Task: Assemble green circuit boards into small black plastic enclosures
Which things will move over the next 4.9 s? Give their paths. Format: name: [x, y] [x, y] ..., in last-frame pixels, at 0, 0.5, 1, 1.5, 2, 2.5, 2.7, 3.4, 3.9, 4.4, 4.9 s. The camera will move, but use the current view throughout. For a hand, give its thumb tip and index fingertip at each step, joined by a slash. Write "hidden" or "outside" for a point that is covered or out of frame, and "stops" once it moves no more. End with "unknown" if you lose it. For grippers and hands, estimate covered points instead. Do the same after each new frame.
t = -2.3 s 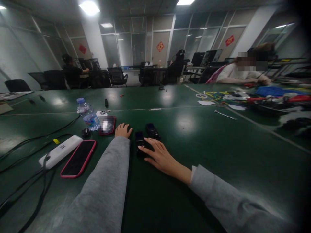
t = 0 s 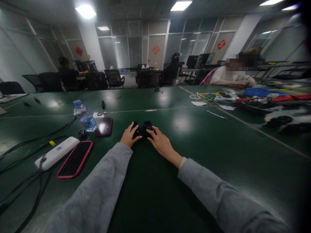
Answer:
black plastic enclosure: [137, 131] [136, 127] [132, 125] [135, 124] [139, 124] stops
black plastic enclosure: [149, 129] [155, 122] [161, 121] [161, 120] [161, 121] [162, 119] [160, 115] [150, 121] stops
left hand: [141, 137]/[138, 126] [142, 134]/[138, 123] [137, 130]/[134, 122] [140, 134]/[135, 120] [138, 131]/[136, 121] [139, 131]/[137, 124] [140, 131]/[137, 125] [140, 132]/[137, 125] [137, 128]/[137, 126] [139, 134]/[136, 137] [139, 135]/[136, 138]
right hand: [150, 138]/[148, 130] [155, 129]/[154, 122] [161, 127]/[161, 120] [161, 126]/[164, 119] [161, 126]/[164, 119] [162, 124]/[166, 117] [159, 123]/[163, 113] [149, 126]/[152, 120] [147, 126]/[147, 119] [137, 129]/[137, 121] [139, 127]/[143, 120]

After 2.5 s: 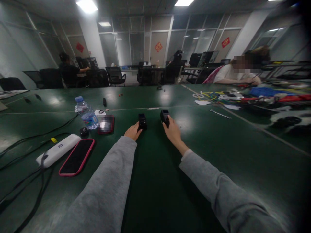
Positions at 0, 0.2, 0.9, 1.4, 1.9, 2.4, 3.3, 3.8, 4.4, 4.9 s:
black plastic enclosure: [142, 122] [143, 122] [143, 121] [143, 121] [143, 120] [143, 120] [143, 116] [128, 121] stops
black plastic enclosure: [165, 118] [164, 113] [153, 120] [153, 119] [154, 119] [154, 119] [154, 119] [154, 119] [153, 120] [156, 120]
left hand: [142, 130]/[139, 122] [142, 130]/[140, 123] [142, 130]/[139, 123] [140, 126]/[140, 124] [141, 132]/[139, 135] [141, 134]/[139, 137] [142, 136]/[139, 139] [141, 136]/[142, 129] [142, 132]/[139, 135] [137, 126]/[137, 120]
right hand: [165, 123]/[169, 115] [162, 121]/[167, 112] [152, 125]/[155, 118] [150, 124]/[150, 118] [140, 127]/[140, 119] [142, 126]/[146, 118] [141, 123]/[144, 112] [125, 125]/[127, 117] [150, 119]/[147, 115] [163, 124]/[161, 118]

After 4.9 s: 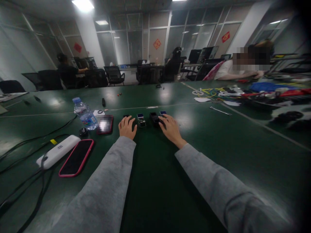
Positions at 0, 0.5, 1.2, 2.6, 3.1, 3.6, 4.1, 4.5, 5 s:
left hand: [136, 125]/[135, 120] [135, 126]/[136, 121] [141, 130]/[145, 126] [134, 127]/[137, 123] [133, 127]/[136, 123] [133, 127]/[135, 123] [134, 127]/[136, 123] [131, 126]/[133, 121] [132, 127]/[136, 125]
right hand: [161, 123]/[160, 117] [158, 127]/[156, 119] [158, 126]/[156, 119] [166, 121]/[166, 113] [164, 123]/[163, 118] [163, 123]/[162, 118] [159, 125]/[157, 122] [158, 128]/[155, 126] [165, 121]/[165, 115]

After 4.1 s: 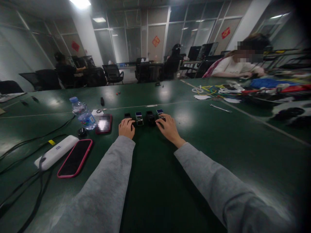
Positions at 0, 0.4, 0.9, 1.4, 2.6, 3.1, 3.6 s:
green circuit board with screen: [161, 115] [161, 115] [161, 115] [161, 116] [191, 121] [227, 134] [306, 162]
left hand: [132, 126]/[135, 122] [130, 125]/[132, 120] [131, 126]/[135, 124] [137, 133]/[138, 136] stops
right hand: [158, 123]/[157, 121] [157, 126]/[154, 124] [164, 120]/[164, 114] [160, 123]/[161, 117] [191, 125]/[196, 118] unknown

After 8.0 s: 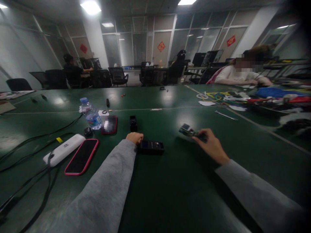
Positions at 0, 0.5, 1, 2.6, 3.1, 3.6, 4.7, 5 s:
black plastic enclosure: [133, 123] [133, 123] [133, 123] hidden hidden [238, 162] [151, 134] [150, 135]
green circuit board with screen: [190, 132] [226, 144] [299, 168] [299, 168] hidden hidden hidden hidden
left hand: [140, 139]/[141, 141] [141, 139]/[141, 142] [129, 125]/[128, 120] [134, 125]/[138, 127] [134, 126]/[139, 127] [135, 126]/[139, 128] [141, 129]/[143, 127] [139, 129]/[142, 128]

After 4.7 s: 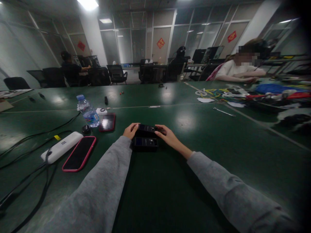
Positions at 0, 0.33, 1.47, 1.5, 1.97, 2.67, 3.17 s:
left hand: [138, 125]/[140, 124] [137, 125]/[139, 125] [144, 132]/[141, 125] [144, 133]/[140, 126] [144, 137]/[141, 127] [140, 136]/[140, 125] [140, 135]/[140, 125]

